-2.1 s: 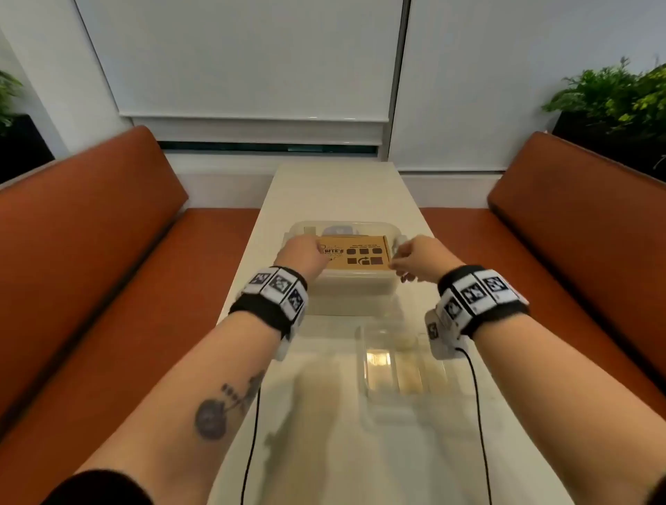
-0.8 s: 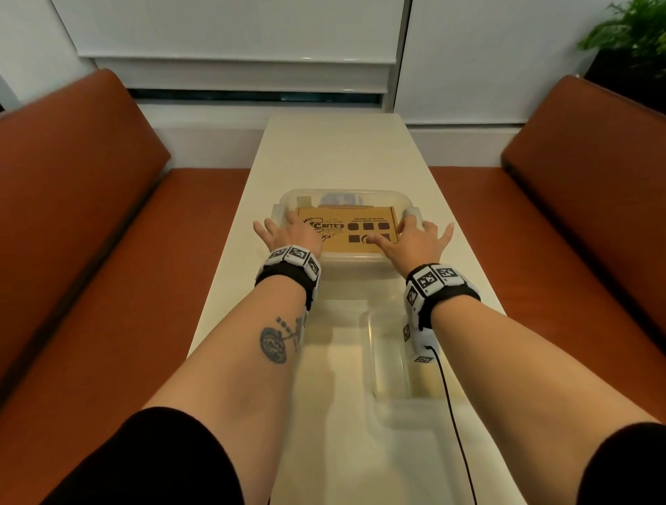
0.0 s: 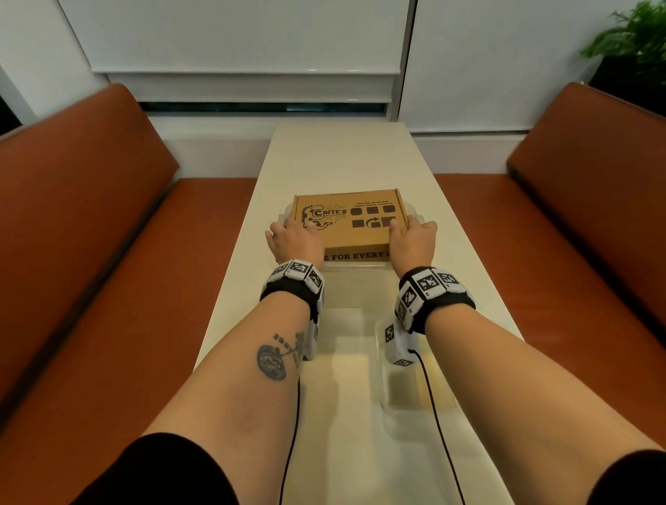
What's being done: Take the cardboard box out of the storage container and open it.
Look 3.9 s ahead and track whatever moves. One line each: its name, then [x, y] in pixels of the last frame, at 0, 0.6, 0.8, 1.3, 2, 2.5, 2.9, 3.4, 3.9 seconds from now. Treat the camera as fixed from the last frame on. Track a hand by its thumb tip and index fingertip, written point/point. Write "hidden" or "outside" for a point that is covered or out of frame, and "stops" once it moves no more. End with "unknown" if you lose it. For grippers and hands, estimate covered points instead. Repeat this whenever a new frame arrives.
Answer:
brown cardboard box: [349, 223] [352, 218] [350, 212] [314, 266] [300, 376] [292, 380] stops
left hand: [306, 220]/[291, 225] [305, 208]/[293, 208] [297, 205]/[287, 199] [244, 258]/[244, 242] [234, 363]/[227, 351] [235, 373]/[233, 362] [217, 372]/[230, 365] [224, 365]/[231, 362] [221, 377]/[231, 368]
right hand: [396, 216]/[403, 219] [398, 212]/[409, 211] [392, 203]/[405, 204] [360, 257]/[370, 250] [341, 361]/[354, 355] [317, 380]/[348, 360] [303, 447]/[316, 353] [287, 424]/[274, 379] [271, 422]/[265, 365]

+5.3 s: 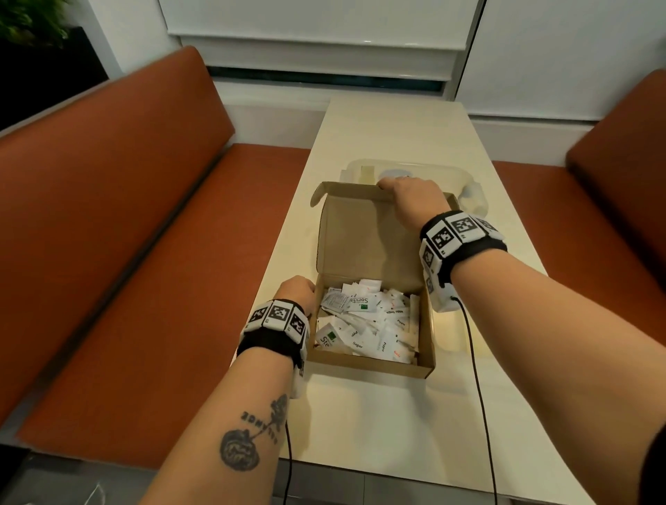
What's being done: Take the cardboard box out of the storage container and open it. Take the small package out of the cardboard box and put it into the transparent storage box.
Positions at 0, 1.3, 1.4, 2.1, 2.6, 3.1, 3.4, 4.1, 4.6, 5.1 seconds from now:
bunch of small white packets: [369, 315] [369, 315] [369, 315] [361, 309] [383, 284] [387, 275] [375, 280] [388, 286] [386, 284] [388, 280]
narrow white stick packet: hidden hidden hidden hidden hidden hidden hidden hidden [411, 248] [418, 286]
left hand: [302, 303]/[312, 297] [307, 298]/[314, 292] [308, 297]/[314, 291] [305, 298]/[313, 291] [332, 267]/[335, 267] [389, 271]/[383, 264] [371, 268]/[367, 268] [377, 255]/[396, 266] [386, 283]/[385, 283] [388, 276]/[390, 274]
right hand: [405, 194]/[382, 183] [377, 281]/[375, 273] [372, 302]/[368, 287] [369, 331]/[366, 303] [384, 299]/[383, 295] [380, 289]/[384, 286] [385, 297]/[393, 277] [389, 254]/[387, 266] [401, 240]/[396, 240] [411, 268]/[402, 257]

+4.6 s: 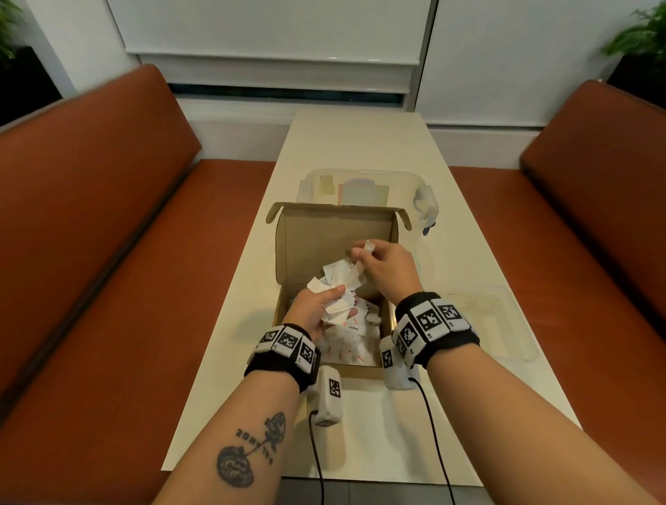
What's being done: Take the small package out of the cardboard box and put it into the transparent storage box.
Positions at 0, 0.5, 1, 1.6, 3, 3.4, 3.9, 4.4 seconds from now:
bunch of small white packets: [337, 289] [340, 285] [349, 281] [353, 294] [366, 300] stops
narrow white stick packet: [365, 253] [373, 289] [378, 299] [404, 324] [401, 330] hidden hidden hidden
narrow white stick packet: hidden hidden hidden hidden hidden hidden [379, 273] [368, 285]
left hand: [346, 289]/[346, 288] [348, 282]/[350, 280] [357, 277]/[356, 274] [360, 293]/[357, 289] [373, 301]/[372, 296] [379, 304]/[379, 294] [374, 286]/[378, 282] [369, 293]/[376, 291]
right hand: [356, 246]/[353, 246] [367, 273]/[358, 262] [370, 293]/[377, 279] [413, 310]/[405, 303] [393, 282]/[391, 288] [361, 289]/[375, 280] [376, 276]/[375, 267] [369, 267]/[368, 269]

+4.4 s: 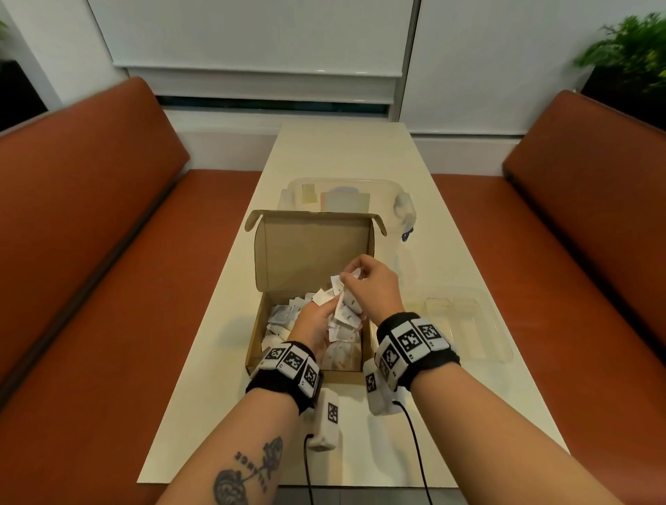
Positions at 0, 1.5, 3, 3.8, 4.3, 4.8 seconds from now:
narrow white stick packet: [344, 291] [360, 268] [381, 330] hidden hidden [380, 338]
left hand: [347, 298]/[354, 296] [335, 299]/[346, 303] [335, 304]/[338, 300] [339, 306]/[343, 298] [337, 309]/[340, 299] [342, 306]/[346, 297]
right hand: [345, 273]/[345, 275] [375, 254]/[372, 242] [382, 325]/[380, 311] [390, 311]/[386, 313] [391, 320]/[384, 321] [383, 305]/[379, 305]

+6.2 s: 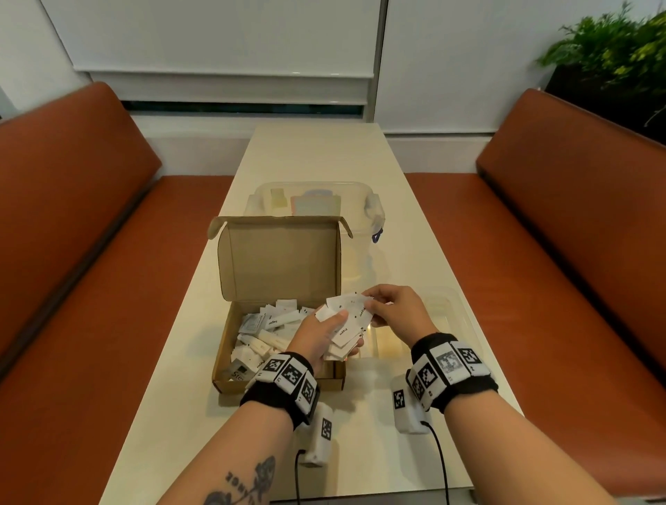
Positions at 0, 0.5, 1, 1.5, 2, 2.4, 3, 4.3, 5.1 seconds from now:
small white sachet: [362, 308] [371, 309] [376, 319] [380, 310] stops
right hand: [368, 303]/[361, 299] [370, 315]/[381, 304] [378, 319]/[381, 310] [377, 310]/[379, 304] [395, 293]/[389, 295] [394, 291]/[389, 293] [405, 296]/[391, 303] [389, 295]/[396, 297] [389, 301]/[387, 303]

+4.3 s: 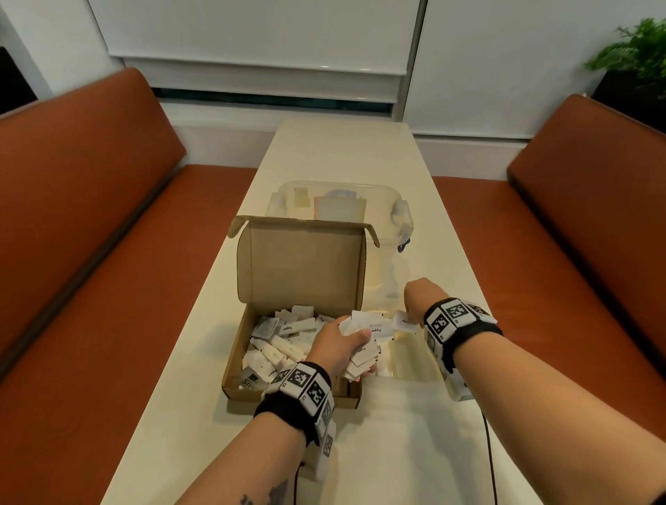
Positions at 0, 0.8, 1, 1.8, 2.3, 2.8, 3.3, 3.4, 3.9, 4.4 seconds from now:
bunch of small white packets: [365, 340] [367, 341] [366, 340] [365, 342] [365, 334] [370, 336] [379, 344] [379, 345] [373, 333] [365, 341]
small white sachet: hidden hidden hidden hidden [379, 318] [391, 323] [402, 314] [401, 316] [388, 315] [400, 321]
left hand: [370, 332]/[369, 327] [372, 332]/[368, 327] [370, 332]/[369, 327] [370, 334]/[368, 329] [369, 322]/[368, 320] [371, 319]/[371, 327] [390, 326]/[388, 328] [389, 329]/[387, 328] [378, 318]/[377, 316] [370, 328]/[369, 330]
right hand: [412, 310]/[419, 313] [412, 316]/[410, 319] [412, 321]/[414, 317] [404, 322]/[400, 317] [379, 307]/[387, 312] [395, 322]/[395, 320] [395, 331]/[394, 313] [394, 334]/[392, 315] [378, 331]/[386, 303] [401, 315]/[399, 311]

